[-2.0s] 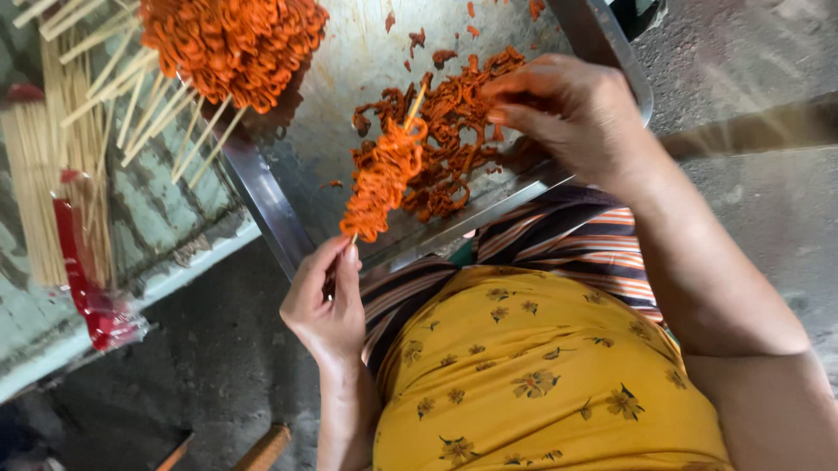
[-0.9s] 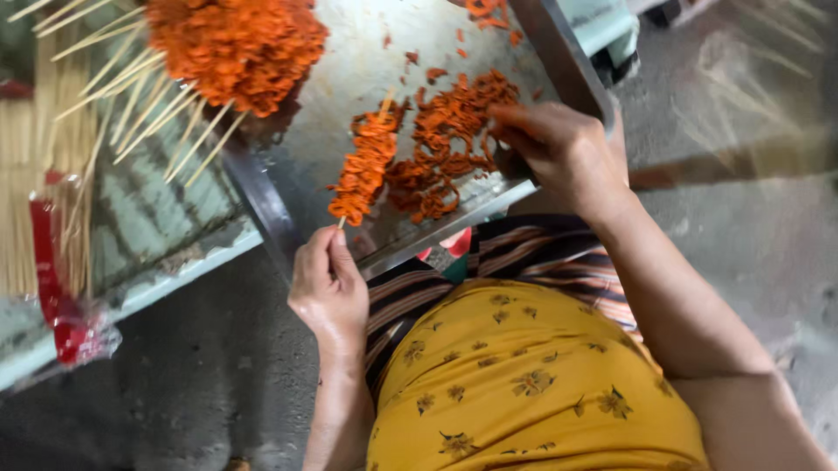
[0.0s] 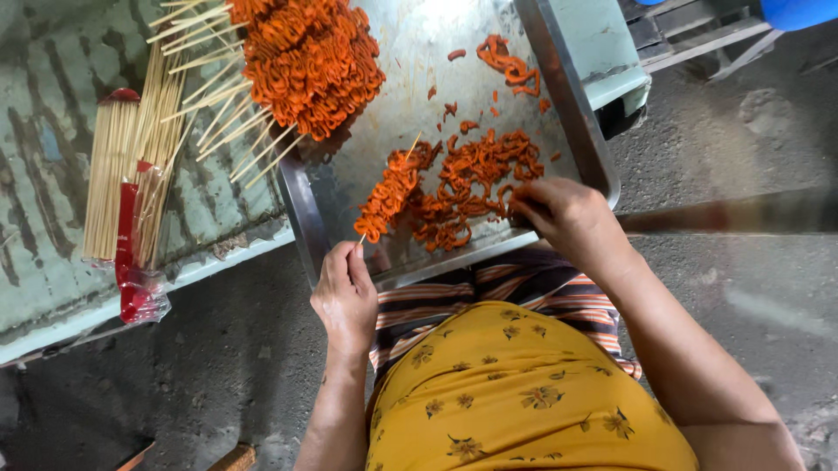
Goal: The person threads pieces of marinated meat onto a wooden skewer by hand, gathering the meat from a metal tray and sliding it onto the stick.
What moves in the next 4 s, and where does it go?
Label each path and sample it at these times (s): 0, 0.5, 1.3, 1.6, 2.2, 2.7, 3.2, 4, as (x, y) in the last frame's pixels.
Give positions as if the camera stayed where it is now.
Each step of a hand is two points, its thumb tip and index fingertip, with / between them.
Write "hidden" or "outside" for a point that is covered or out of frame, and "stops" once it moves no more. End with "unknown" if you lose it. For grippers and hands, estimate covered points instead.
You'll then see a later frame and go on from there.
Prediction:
wooden skewer loaded with orange meat: (389, 191) (390, 198) (432, 214) (445, 219) (438, 218) stops
long orange marinated meat strip: (504, 199) (509, 209) (521, 164) (509, 166) (501, 159) (499, 160) (494, 160) (491, 162)
left hand: (356, 248)/(353, 246) (359, 254)/(354, 251) (387, 271)/(379, 265) (399, 270)/(392, 261) (392, 268)/(385, 257) stops
right hand: (518, 208)/(524, 193) (518, 226)/(516, 212) (538, 146)/(535, 143) (527, 147)/(517, 144) (515, 142)/(507, 138) stops

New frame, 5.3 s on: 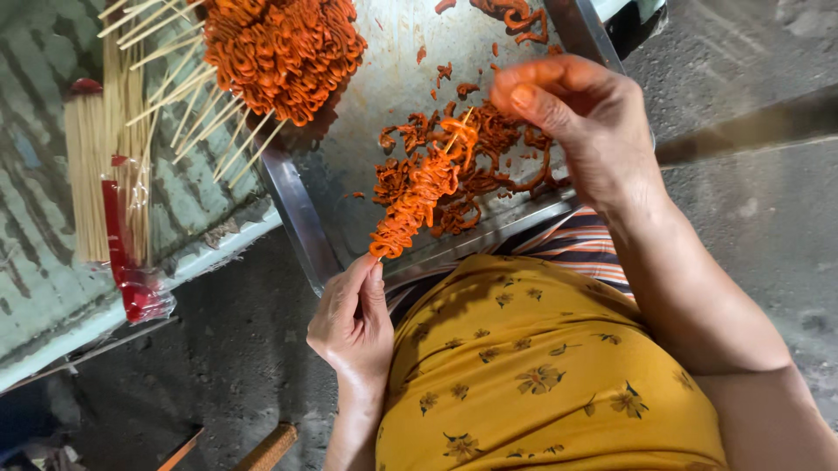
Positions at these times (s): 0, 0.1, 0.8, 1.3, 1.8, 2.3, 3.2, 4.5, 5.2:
long orange marinated meat strip: (458, 133) (458, 133) (483, 116) (484, 116) (483, 116) (477, 126) (469, 133) (468, 135) (462, 133)
right hand: (517, 103)/(516, 96) (512, 129)/(495, 139) (513, 112)/(502, 102) (508, 119)/(506, 103) (503, 128)/(502, 109) (511, 115)/(499, 109) (498, 142)/(495, 123) (504, 130)/(498, 113) (509, 126)/(502, 99)

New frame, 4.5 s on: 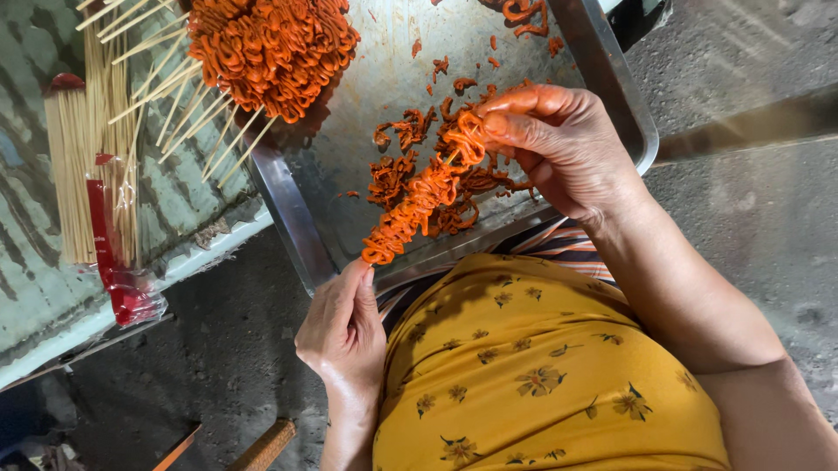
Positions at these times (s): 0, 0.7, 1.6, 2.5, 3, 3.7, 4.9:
left hand: (369, 269)/(358, 260) (372, 267)/(363, 261) (377, 270)/(369, 266) (375, 271)/(366, 264) (380, 270)/(371, 260) (375, 269)/(368, 262) (384, 264)/(375, 258)
right hand: (505, 124)/(498, 107) (510, 120)/(503, 92) (501, 121)/(500, 102) (501, 129)/(504, 116) (486, 137)/(486, 115) (478, 174)/(467, 154) (518, 100)/(499, 100)

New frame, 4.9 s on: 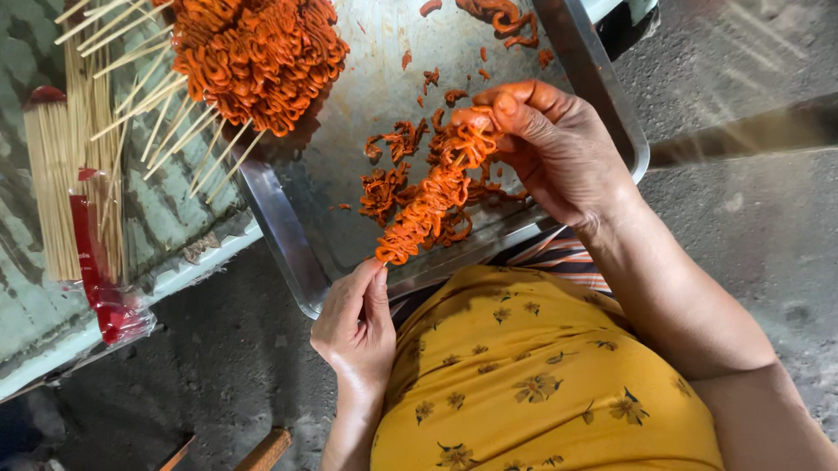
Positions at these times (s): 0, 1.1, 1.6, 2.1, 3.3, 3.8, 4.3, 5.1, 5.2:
wooden skewer loaded with orange meat: (435, 195) (435, 202) (438, 192) (379, 178) (402, 229) (347, 171) (331, 166) (333, 157) (334, 156)
left hand: (382, 268)/(373, 262) (381, 267)/(372, 258) (391, 267)/(382, 256) (346, 252)/(339, 245) (372, 279)/(369, 275) (330, 242)/(324, 237) (315, 239)/(309, 233) stops
right hand: (513, 103)/(494, 103) (495, 131)/(484, 123) (475, 123)/(462, 127) (569, 102)/(566, 86) (569, 218)/(563, 192) (525, 159)/(516, 136) (492, 207)/(475, 191) (535, 96)/(519, 82) (554, 89)/(533, 71)

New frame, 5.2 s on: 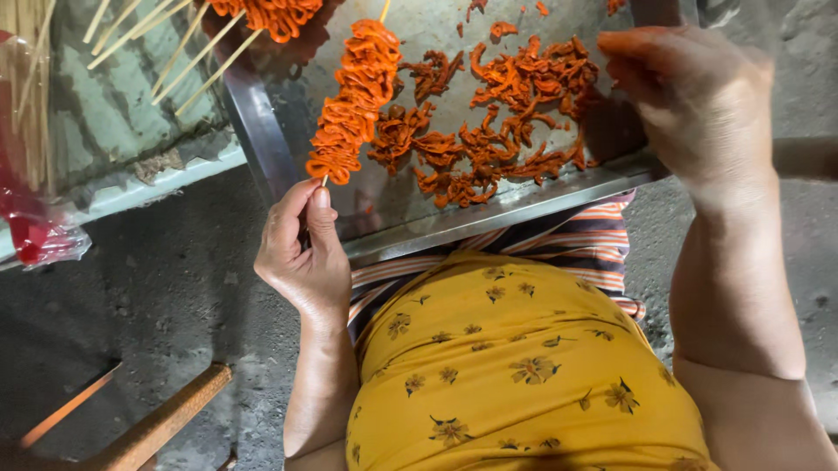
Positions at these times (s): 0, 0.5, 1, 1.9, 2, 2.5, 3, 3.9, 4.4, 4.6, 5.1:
wooden skewer loaded with orange meat: (355, 101) (360, 103) (360, 100) (363, 103) (362, 105) (368, 107) (374, 120) (472, 158) stops
short orange marinated meat strip: hidden hidden hidden hidden hidden (582, 131) (572, 115) (552, 93) stops
left hand: (321, 191)/(314, 181) (327, 191)/(319, 182) (326, 190)/(318, 180) (327, 189)/(319, 182) (328, 190)/(319, 181) (331, 190)/(323, 182) (334, 199)/(328, 191) (408, 218)/(401, 207) (404, 217)/(398, 204) stops
right hand: (627, 69)/(613, 43) (556, 178)/(543, 149) (679, 71)/(661, 40) (621, 96)/(610, 72) (618, 97)/(611, 80) (593, 137)/(597, 123) (601, 117)/(597, 95) (589, 97)/(576, 73) (590, 90)/(579, 68) stops

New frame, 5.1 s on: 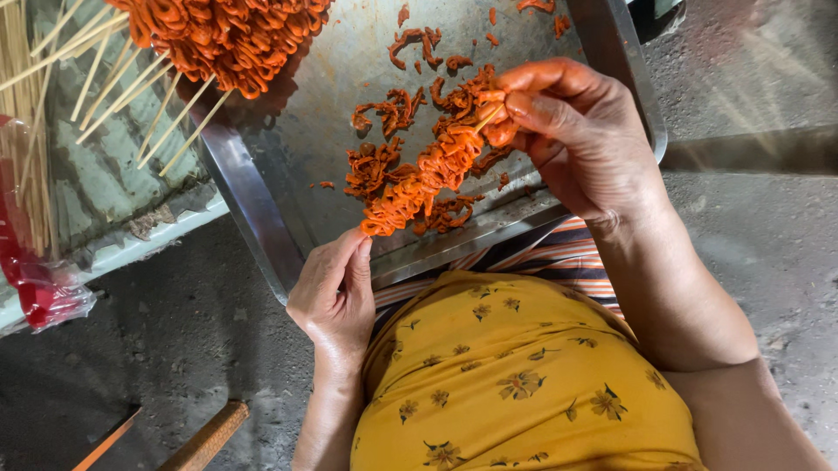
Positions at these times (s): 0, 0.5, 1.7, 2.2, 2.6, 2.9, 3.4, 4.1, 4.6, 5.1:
wooden skewer loaded with orange meat: (424, 177) (425, 180) (427, 180) (423, 178) (431, 180) (435, 181) (390, 165) (358, 159) stops
short orange marinated meat strip: (494, 113) (485, 113) (485, 99) (474, 101) (486, 115) (480, 127) hidden hidden hidden hidden
thin orange marinated meat strip: hidden hidden hidden hidden hidden hidden hidden (496, 161) (524, 141) (564, 126)
left hand: (367, 240)/(358, 228) (368, 249)/(359, 237) (375, 252)/(366, 243) (373, 250)/(364, 241) (376, 252)/(368, 243) (376, 253)/(368, 243) (344, 249)/(337, 240) (322, 245)/(311, 235) stops
right hand: (527, 101)/(514, 82) (509, 113)/(507, 91) (510, 99)/(504, 82) (500, 115)/(503, 86) (515, 111)/(514, 92) (516, 123)/(513, 104) (569, 79)/(573, 51) (514, 163)/(506, 143) (557, 138)/(545, 119) (604, 125)/(604, 107)

